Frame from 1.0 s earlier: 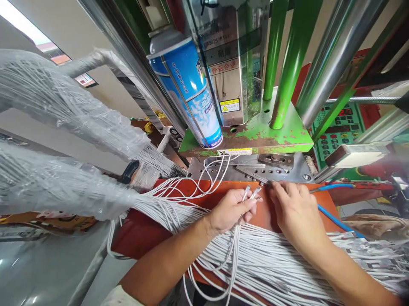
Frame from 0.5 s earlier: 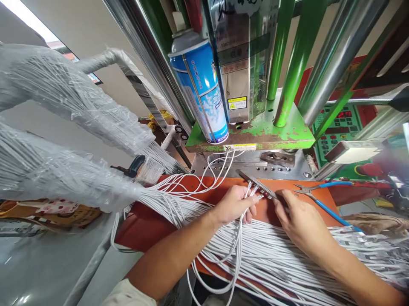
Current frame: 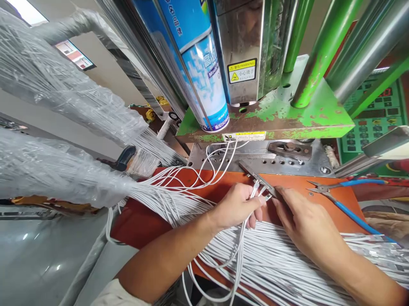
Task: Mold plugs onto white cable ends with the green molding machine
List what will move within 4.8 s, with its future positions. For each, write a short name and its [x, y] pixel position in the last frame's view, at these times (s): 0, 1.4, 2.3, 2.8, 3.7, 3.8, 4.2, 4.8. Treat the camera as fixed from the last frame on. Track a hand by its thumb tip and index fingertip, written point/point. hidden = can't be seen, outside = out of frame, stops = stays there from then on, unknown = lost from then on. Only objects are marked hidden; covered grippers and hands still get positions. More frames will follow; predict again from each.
left hand: [271, 200]/[265, 208] [249, 179]/[249, 188] [244, 176]/[245, 186] [241, 180]/[243, 189] [243, 182]/[240, 186] [249, 193]/[242, 199] [244, 193]/[242, 199] [261, 208]/[258, 211]
right hand: [278, 201]/[275, 197] [282, 199]/[280, 195] [282, 200]/[281, 196] [279, 204]/[275, 198] [277, 205]/[274, 199] [277, 205]/[273, 198] [275, 209]/[267, 198] [285, 206]/[270, 198]

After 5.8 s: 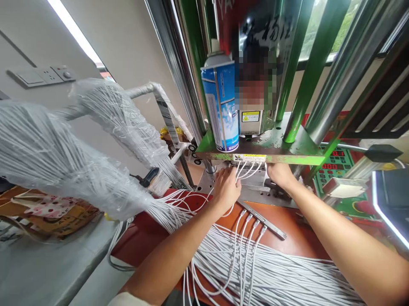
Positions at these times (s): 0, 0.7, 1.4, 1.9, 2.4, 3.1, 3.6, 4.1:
metal connector holder bar: [262, 219] [262, 219] [262, 219] [262, 219] [262, 219] [256, 216] stops
metal connector holder bar: hidden [271, 182] [265, 192] [261, 199] stops
bunch of four white cables: [247, 235] [247, 235] [247, 235] [247, 235] [254, 231] [248, 235] [249, 236] [253, 226]
bunch of four white cables: [242, 172] [263, 215] [265, 233] [146, 162] hidden hidden hidden hidden
white plastic runner scrap: [267, 170] [283, 191] [270, 208] hidden hidden hidden hidden hidden
left hand: [238, 181]/[238, 177] [257, 219]/[257, 241] [255, 229]/[248, 252] [168, 167]/[168, 177] [259, 234]/[259, 242] [244, 215]/[241, 221] [243, 217]/[241, 221] [254, 234]/[251, 239]
right hand: [265, 161]/[262, 161] [287, 195]/[285, 191] [273, 199]/[270, 208] unknown

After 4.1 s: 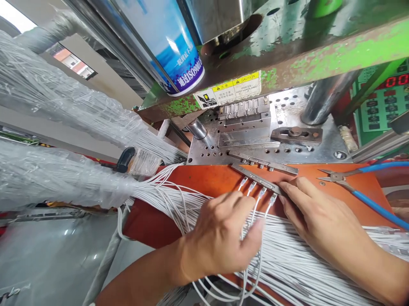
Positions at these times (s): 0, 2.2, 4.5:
bunch of four white cables: [254, 200] [241, 155] [241, 155]
left hand: [253, 213]/[251, 216] [239, 137]/[245, 117] [227, 244]/[239, 206]
right hand: [283, 199]/[279, 189] [256, 119]/[251, 117] [276, 234]/[278, 212]

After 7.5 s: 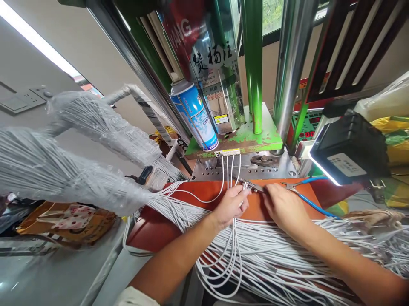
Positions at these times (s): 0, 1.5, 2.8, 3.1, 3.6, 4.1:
metal connector holder bar: [254, 186] [258, 188] stops
bunch of four white cables: [238, 201] [246, 203] [247, 206] stops
left hand: [252, 190]/[251, 195] [257, 194]/[255, 202] [252, 192]/[244, 204] [251, 195]/[246, 207] [249, 192]/[240, 205] [235, 219]/[229, 223]
right hand: [267, 194]/[267, 197] [268, 202]/[272, 208] [269, 204]/[272, 209] [268, 206]/[272, 212] [268, 205]/[271, 209] [269, 201]/[270, 201]

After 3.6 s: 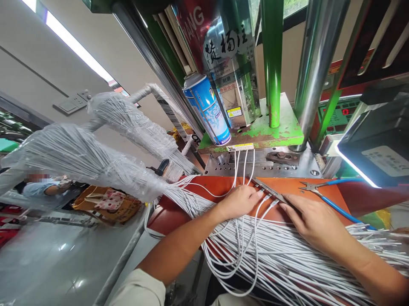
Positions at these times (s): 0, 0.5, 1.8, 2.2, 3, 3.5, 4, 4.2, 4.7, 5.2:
bunch of four white cables: [243, 165] [243, 165] [243, 165] [243, 165] [241, 156] [238, 169] [237, 201] [242, 203] [237, 207] hidden
white plastic runner scrap: hidden hidden hidden hidden hidden [271, 137] [274, 176] [289, 180] [360, 200] hidden
left hand: [262, 191]/[252, 203] [245, 217]/[239, 219] [256, 191]/[255, 196] [266, 203]/[262, 205] [248, 147]/[252, 154] [249, 165]/[257, 174] [244, 201]/[254, 212] [242, 202]/[251, 213] [221, 197]/[234, 197] [250, 199]/[252, 196]
right hand: [283, 205]/[286, 210] [284, 201]/[286, 202] unknown

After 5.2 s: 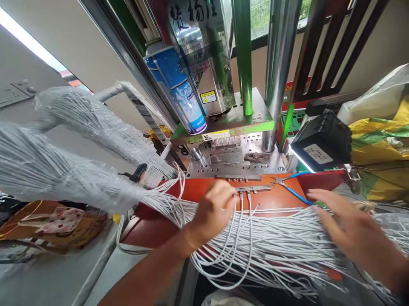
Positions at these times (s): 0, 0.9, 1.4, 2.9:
metal connector holder bar: [251, 189] [243, 188] [242, 187] hidden
bunch of four white cables: [239, 207] [236, 202] [237, 203] [236, 171]
left hand: [232, 195]/[234, 192] [249, 200]/[245, 203] [249, 202]/[246, 207] [223, 155]/[228, 147]
right hand: [316, 208]/[307, 193] [259, 197]/[261, 202] [258, 199]/[261, 204] [237, 144]/[234, 144]

